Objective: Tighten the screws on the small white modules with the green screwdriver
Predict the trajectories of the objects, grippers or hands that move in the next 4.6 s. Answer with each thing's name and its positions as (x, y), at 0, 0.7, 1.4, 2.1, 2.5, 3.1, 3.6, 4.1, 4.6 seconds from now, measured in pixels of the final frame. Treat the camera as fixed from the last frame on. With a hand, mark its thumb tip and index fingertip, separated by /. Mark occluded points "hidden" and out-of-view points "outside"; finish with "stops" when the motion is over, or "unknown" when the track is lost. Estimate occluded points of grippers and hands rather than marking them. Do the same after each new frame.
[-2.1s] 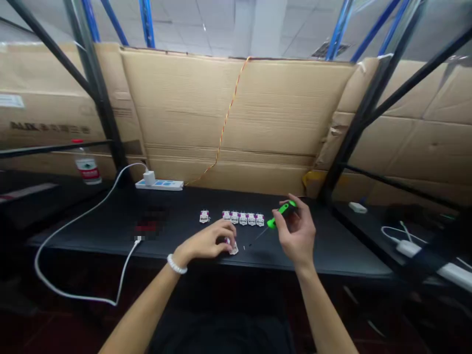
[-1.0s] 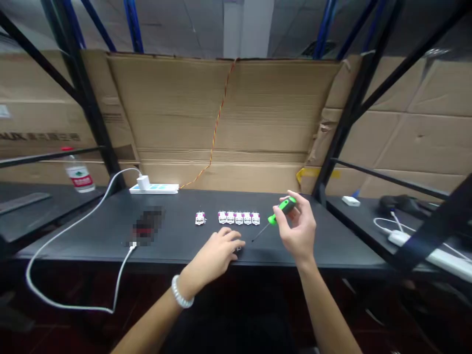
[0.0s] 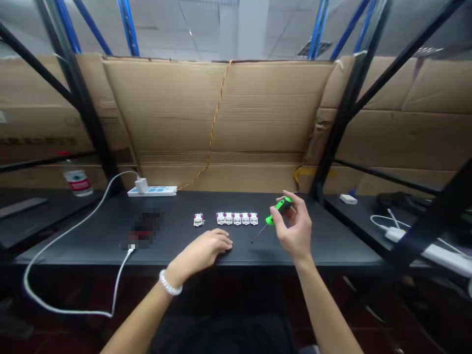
green and black screwdriver: (272, 218) (271, 218) (271, 219) (271, 219) (272, 219) (266, 219) (258, 223) stops
small white and pink module: (221, 218) (221, 218) (221, 218) (221, 216) (223, 219) (237, 245) (239, 248) stops
left hand: (224, 248)/(235, 253) (211, 230)/(218, 233) (208, 225)/(215, 227) (220, 222)/(228, 215) (220, 224)/(229, 213) (238, 258)/(246, 235) (240, 255)/(245, 243) stops
right hand: (271, 209)/(281, 194) (270, 210)/(279, 194) (270, 210)/(278, 194) (272, 210)/(279, 194) (272, 209)/(280, 193) (265, 211)/(274, 193) (258, 214)/(265, 196) (261, 213)/(268, 196) (257, 216)/(266, 198)

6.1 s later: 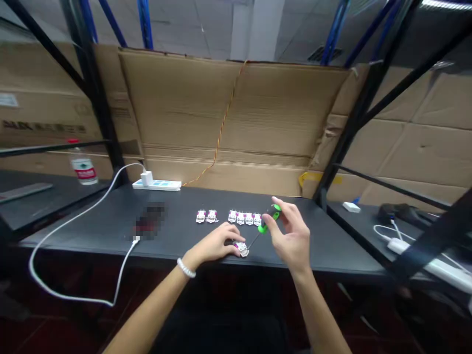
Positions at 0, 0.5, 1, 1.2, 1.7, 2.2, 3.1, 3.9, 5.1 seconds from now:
green and black screwdriver: (264, 227) (263, 224) (263, 225) (263, 225) (257, 223) stops
right hand: (266, 216)/(270, 200) (268, 215)/(272, 195) (269, 215)/(272, 194) (270, 216)/(272, 195) (256, 212)/(260, 196) (259, 209)/(260, 192) (258, 209)/(261, 191) (257, 209)/(261, 196) (259, 212)/(260, 193)

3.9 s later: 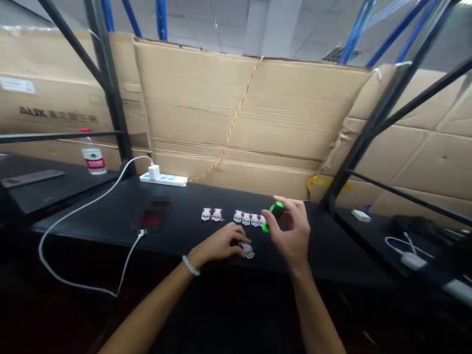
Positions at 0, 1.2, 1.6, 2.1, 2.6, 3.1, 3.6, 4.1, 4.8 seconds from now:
right hand: (266, 210)/(271, 197) (269, 214)/(270, 194) (269, 212)/(279, 199) (277, 210)/(277, 198) (270, 213)/(274, 198) (269, 212)/(275, 196) (273, 213)/(274, 193) (277, 214)/(277, 192) (270, 213)/(275, 195)

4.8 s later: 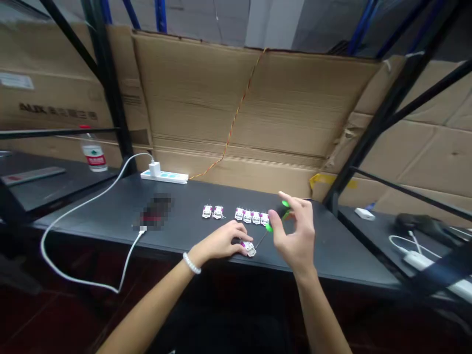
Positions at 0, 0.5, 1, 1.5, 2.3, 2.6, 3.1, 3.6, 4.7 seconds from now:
green and black screwdriver: (271, 226) (270, 226) (273, 225) (273, 221) (290, 222) stops
small white and pink module: (250, 249) (249, 248) (250, 249) (250, 248) (244, 246) (241, 247) hidden hidden (235, 238)
left hand: (250, 256)/(254, 244) (250, 255)/(255, 244) (250, 255)/(254, 245) (251, 255)/(255, 245) (246, 250)/(249, 243) (244, 244)/(249, 248) (242, 243)/(241, 251) (240, 240)/(237, 247) (248, 241)/(244, 243)
right hand: (273, 211)/(278, 193) (271, 212)/(277, 196) (277, 210)/(280, 198) (272, 211)/(282, 190) (292, 212)/(306, 192) (290, 213)/(305, 194) (292, 213)/(305, 194) (291, 213)/(303, 194) (289, 214)/(300, 195)

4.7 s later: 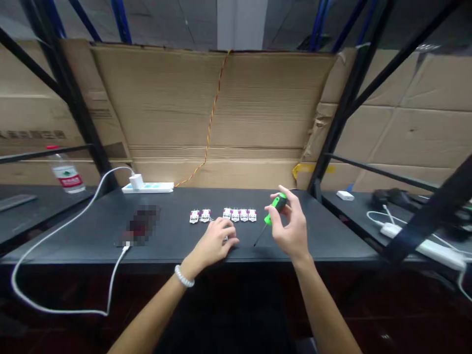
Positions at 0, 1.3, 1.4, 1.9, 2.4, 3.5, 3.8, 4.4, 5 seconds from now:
green and black screwdriver: (270, 217) (245, 223) (245, 223) (245, 224) (244, 226) (228, 222) (231, 222) (232, 222) (236, 222)
small white and pink module: (225, 239) (226, 247) stops
left hand: (237, 240)/(234, 242) (226, 251)/(232, 243) stops
right hand: (269, 207)/(277, 187) (246, 218)/(256, 200) (245, 218)/(256, 200) (244, 219)/(256, 201) (244, 220)/(256, 202) (232, 213)/(226, 195) (235, 209)/(230, 193) (237, 210)/(234, 196) (234, 210)/(240, 197)

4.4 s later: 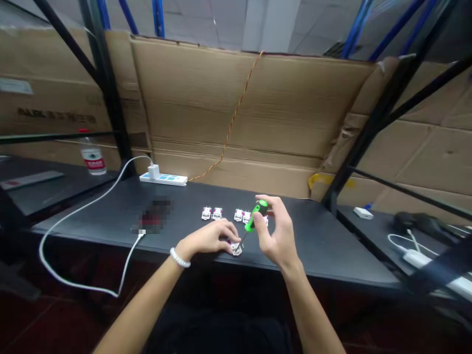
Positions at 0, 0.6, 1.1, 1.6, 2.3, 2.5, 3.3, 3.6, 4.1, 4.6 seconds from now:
right hand: (256, 213)/(254, 198) (253, 213)/(260, 200) (254, 212)/(257, 194) (259, 212)/(256, 192) (255, 212)/(258, 194) (258, 214)/(256, 190) (257, 213)/(254, 190) (252, 213)/(255, 191) (256, 212)/(257, 190) (259, 211)/(258, 187)

